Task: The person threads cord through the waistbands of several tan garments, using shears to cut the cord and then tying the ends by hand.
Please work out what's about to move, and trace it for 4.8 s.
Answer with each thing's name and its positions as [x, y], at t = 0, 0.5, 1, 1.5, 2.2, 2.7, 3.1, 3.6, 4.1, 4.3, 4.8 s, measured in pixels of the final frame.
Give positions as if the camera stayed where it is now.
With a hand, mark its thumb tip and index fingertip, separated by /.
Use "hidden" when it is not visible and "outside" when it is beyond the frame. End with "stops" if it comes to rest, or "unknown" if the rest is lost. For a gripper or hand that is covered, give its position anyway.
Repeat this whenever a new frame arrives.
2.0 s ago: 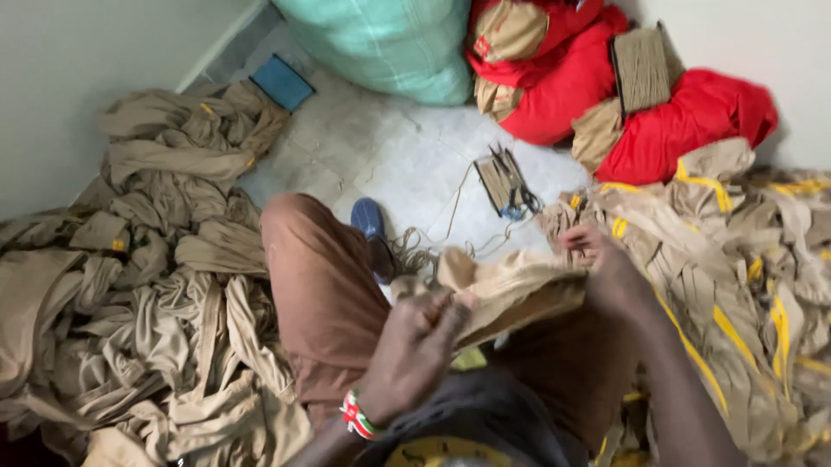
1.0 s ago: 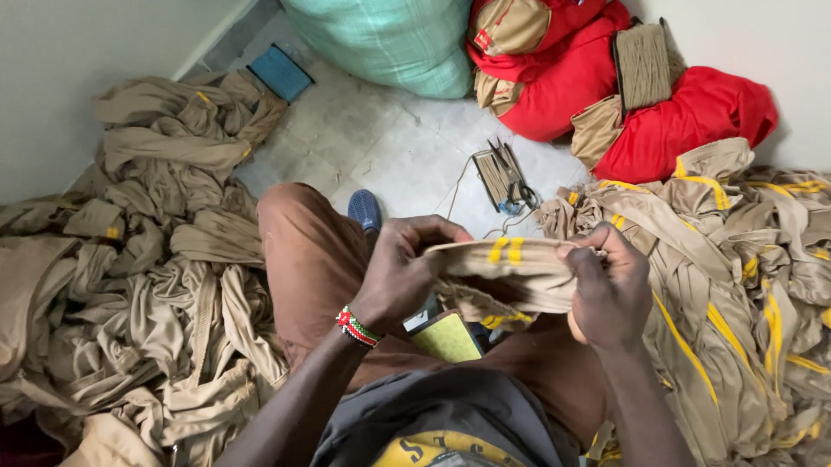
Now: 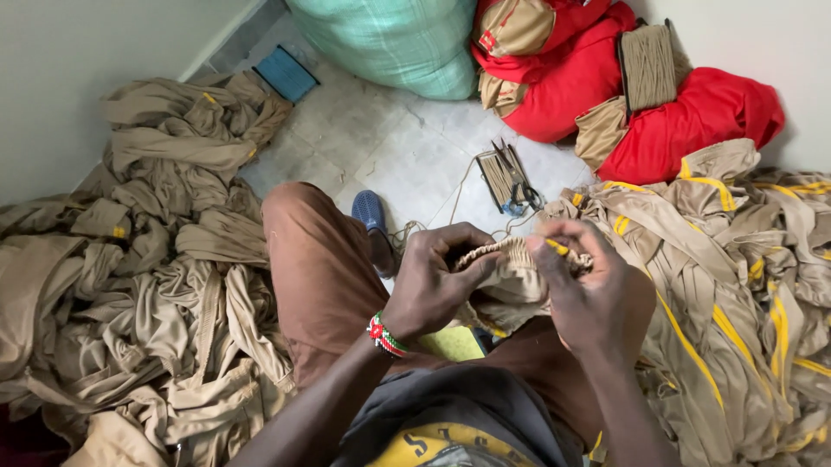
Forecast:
tan trousers with yellow stripes: [512, 283] [512, 294] [513, 289] [513, 262] [505, 126] [495, 115] [468, 140] [489, 137] [515, 131] [500, 130] [478, 128]
loose tan cord: [408, 239] [407, 248] [408, 244] [404, 239] [428, 229] [426, 227] [427, 229] [425, 225] [428, 229] [433, 228] [417, 213]
left hand: [498, 258]/[500, 253] [514, 271]/[513, 263] [488, 283]/[503, 277] [519, 227]/[516, 233] [515, 75]/[514, 83] [490, 90]/[491, 78] [474, 87]/[480, 85] [510, 99]/[503, 91] [480, 130]/[495, 123] [494, 127]/[498, 132] [504, 136]/[503, 146]
right hand: [536, 250]/[547, 249] [514, 259]/[525, 242] [539, 251]/[546, 255] [539, 222]/[548, 230] [528, 99]/[525, 99] [513, 86]/[514, 99] [476, 91]/[468, 94] [510, 99]/[491, 101] [578, 80]/[565, 95] [519, 103]/[501, 107] [578, 89]/[575, 93]

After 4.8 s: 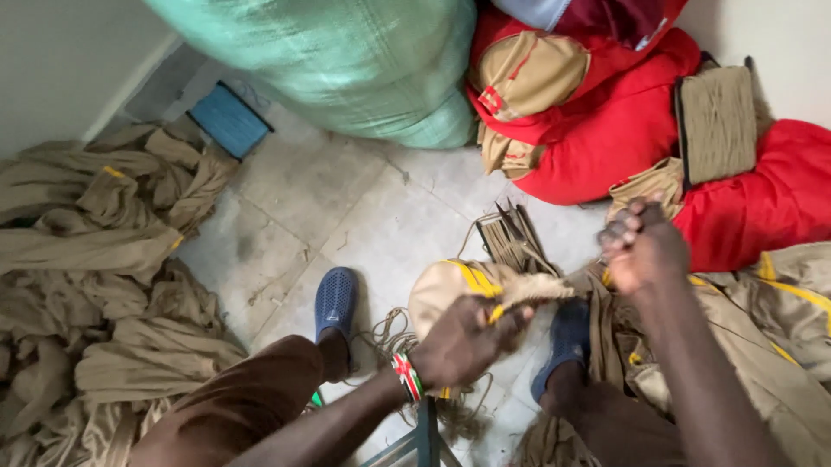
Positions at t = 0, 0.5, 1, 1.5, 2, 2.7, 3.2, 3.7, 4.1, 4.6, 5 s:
tan trousers with yellow stripes: [474, 292] [473, 307] [424, 289] [484, 308] [476, 303] [468, 283] [437, 290] [452, 292] [450, 282] [477, 274] [472, 268]
metal shears: [523, 241] [523, 241] [523, 241] [523, 241] [523, 241] [523, 241] [523, 241] [523, 241] [523, 241] [529, 243] [539, 264]
loose tan cord: [390, 340] [399, 383] [393, 365] [397, 372] [397, 372] [397, 372] [397, 372] [397, 372] [397, 372] [414, 368] [406, 358]
left hand: [518, 317]/[515, 329] [489, 306]/[474, 347] [400, 228]/[399, 260] [465, 275]/[488, 251] [469, 261]/[462, 260] [457, 276]/[448, 270] [323, 251]/[326, 251] [340, 270]/[347, 265] [424, 238]/[417, 252] [491, 221]/[491, 237] [452, 248]/[457, 257]
right hand: [630, 199]/[627, 210] [578, 212]/[566, 228] [706, 222]/[689, 233] [507, 303]/[535, 286] [535, 284]/[562, 273] [507, 271]/[516, 251] [559, 324]/[588, 309] [595, 345]/[611, 329] [515, 278]/[528, 272] [527, 286]/[548, 274] [519, 283]/[544, 275]

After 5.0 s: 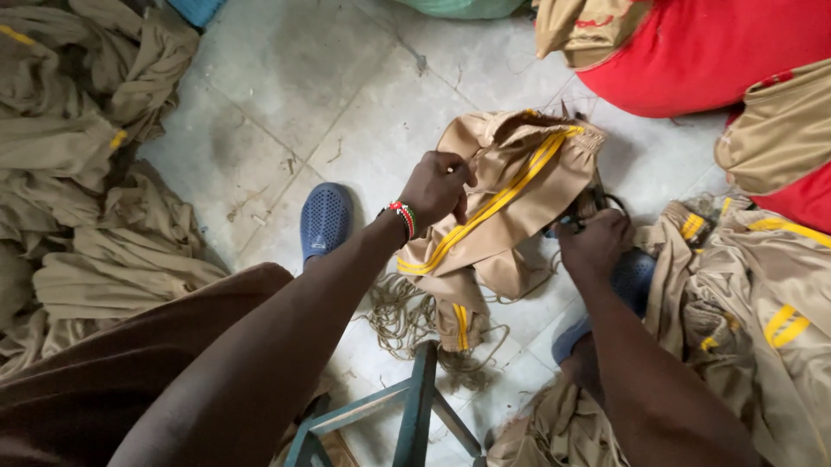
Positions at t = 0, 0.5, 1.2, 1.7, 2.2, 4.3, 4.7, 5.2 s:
tan trousers with yellow stripes: [500, 201] [497, 201] [462, 226] [465, 203] [475, 193] outside hidden hidden
metal shears: [597, 201] [588, 197] [561, 376] [331, 319] [569, 177] [551, 205] stops
loose tan cord: [400, 314] [400, 319] [382, 347] [382, 336] [409, 324] hidden outside outside
left hand: [467, 175]/[474, 188] [426, 224]/[434, 237] [350, 262]/[362, 279] [343, 267]/[356, 278] [392, 286]/[400, 297] unknown
right hand: [564, 225]/[602, 217] [578, 225]/[603, 205] [559, 331]/[565, 339] [420, 288]/[426, 298] [558, 230]/[598, 216] outside unknown

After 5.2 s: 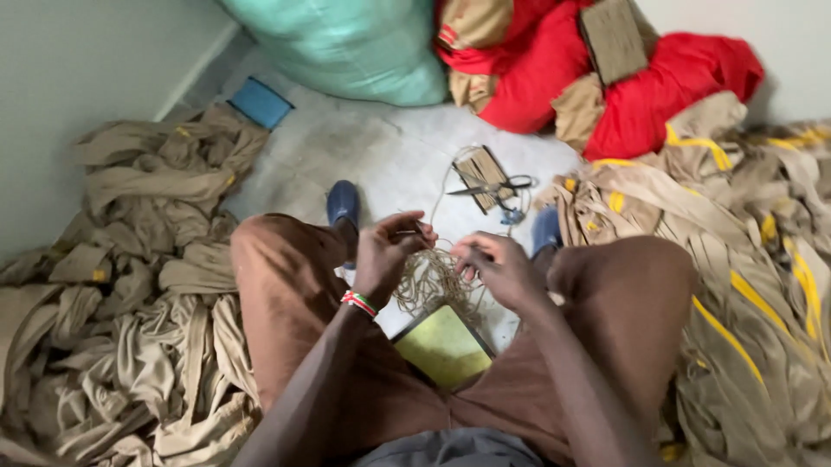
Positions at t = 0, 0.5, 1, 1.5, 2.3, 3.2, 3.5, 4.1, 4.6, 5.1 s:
tan trousers with yellow stripes: hidden hidden hidden hidden hidden hidden hidden [641, 227] [643, 179] [513, 176]
loose tan cord: [431, 279] [436, 280] [438, 283] [437, 285] [434, 285] [433, 274] [400, 258] [466, 245] [474, 239] [433, 259]
metal threading needle: [415, 232] [436, 241] [440, 248] [446, 249] [442, 249] [429, 250] hidden hidden hidden hidden
left hand: [424, 240]/[425, 216] [442, 249]/[444, 240] [445, 252]/[448, 250] [442, 257]/[451, 255] [436, 256]/[448, 249] [433, 252]/[435, 246] [463, 264]/[469, 254] [465, 256]/[464, 248] [469, 247]/[469, 248] [454, 193]/[438, 149]
right hand: [459, 246]/[452, 246] [460, 229]/[455, 228] [448, 228]/[448, 224] [442, 244]/[444, 240] [451, 240]/[452, 235] [528, 200]/[526, 195] [461, 247]/[461, 246] [646, 234]/[660, 236] [656, 162]/[675, 156] [404, 202]/[444, 191]

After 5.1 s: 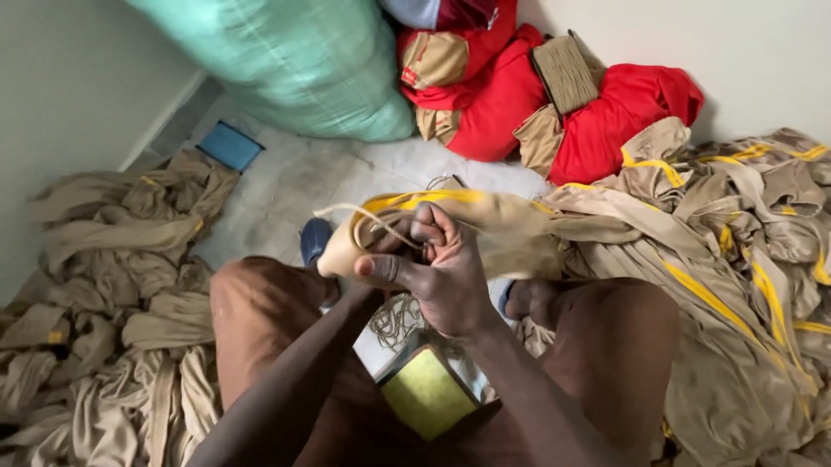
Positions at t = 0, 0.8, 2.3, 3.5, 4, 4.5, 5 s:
tan trousers with yellow stripes: [474, 221] [362, 247] [408, 286] [380, 293] [393, 299] [387, 316] [388, 334]
loose tan cord: [396, 315] [352, 339] [369, 345] [361, 356] [441, 286] [436, 313] [403, 321]
metal threading needle: hidden [430, 244] [473, 260] [435, 245] [422, 256] [421, 271] hidden
left hand: [421, 237]/[403, 194] [377, 225]/[354, 196] [363, 277]/[373, 274] [366, 281]/[385, 246] [375, 297]/[403, 249] [376, 300]/[411, 260] [398, 317]/[427, 275]
right hand: [362, 260]/[402, 245] [403, 266]/[438, 265] [468, 274]/[485, 257] [449, 246]/[463, 253] [449, 244]/[457, 277] [435, 263]/[436, 273] [406, 304]/[412, 278]

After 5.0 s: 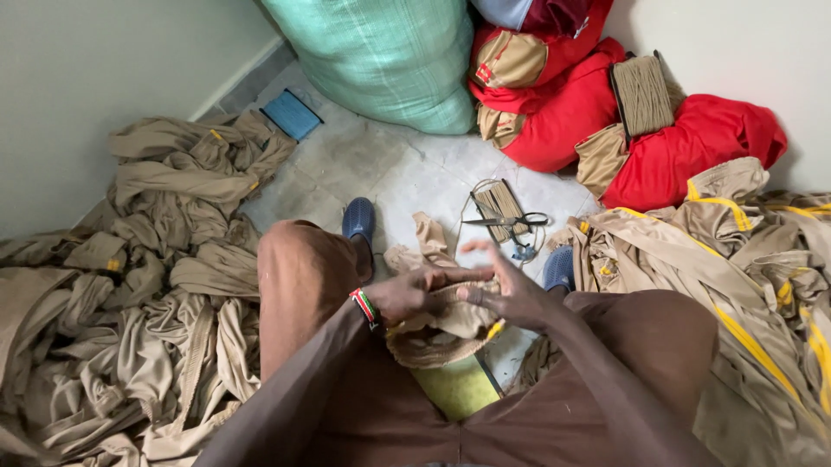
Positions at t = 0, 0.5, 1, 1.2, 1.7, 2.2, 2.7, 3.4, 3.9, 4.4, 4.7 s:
tan trousers with yellow stripes: [441, 318] [468, 270] [460, 299] [472, 299] [464, 299] [471, 307] [477, 296] [458, 281] [482, 304] [481, 289] [486, 300]
loose tan cord: [457, 309] [424, 311] [417, 318] [414, 321] [411, 325] [431, 330] [423, 329] stops
left hand: [455, 304]/[488, 269] [431, 257]/[448, 228] [462, 270]/[465, 264] [467, 270]/[468, 267] [469, 269]/[471, 263] [474, 286]/[480, 278] [483, 282]/[483, 283] [459, 247]/[454, 266] [485, 281]/[486, 273] [474, 279]/[479, 274] [467, 282]/[474, 266]
right hand: [464, 292]/[472, 269] [504, 241]/[502, 252] [481, 274]/[485, 269] [499, 269]/[503, 271] [498, 269]/[500, 269] [474, 280]/[482, 272] [503, 265]/[502, 276] [567, 262]/[568, 267] [484, 283]/[494, 270] [496, 267]/[501, 264] [493, 275]/[497, 265]

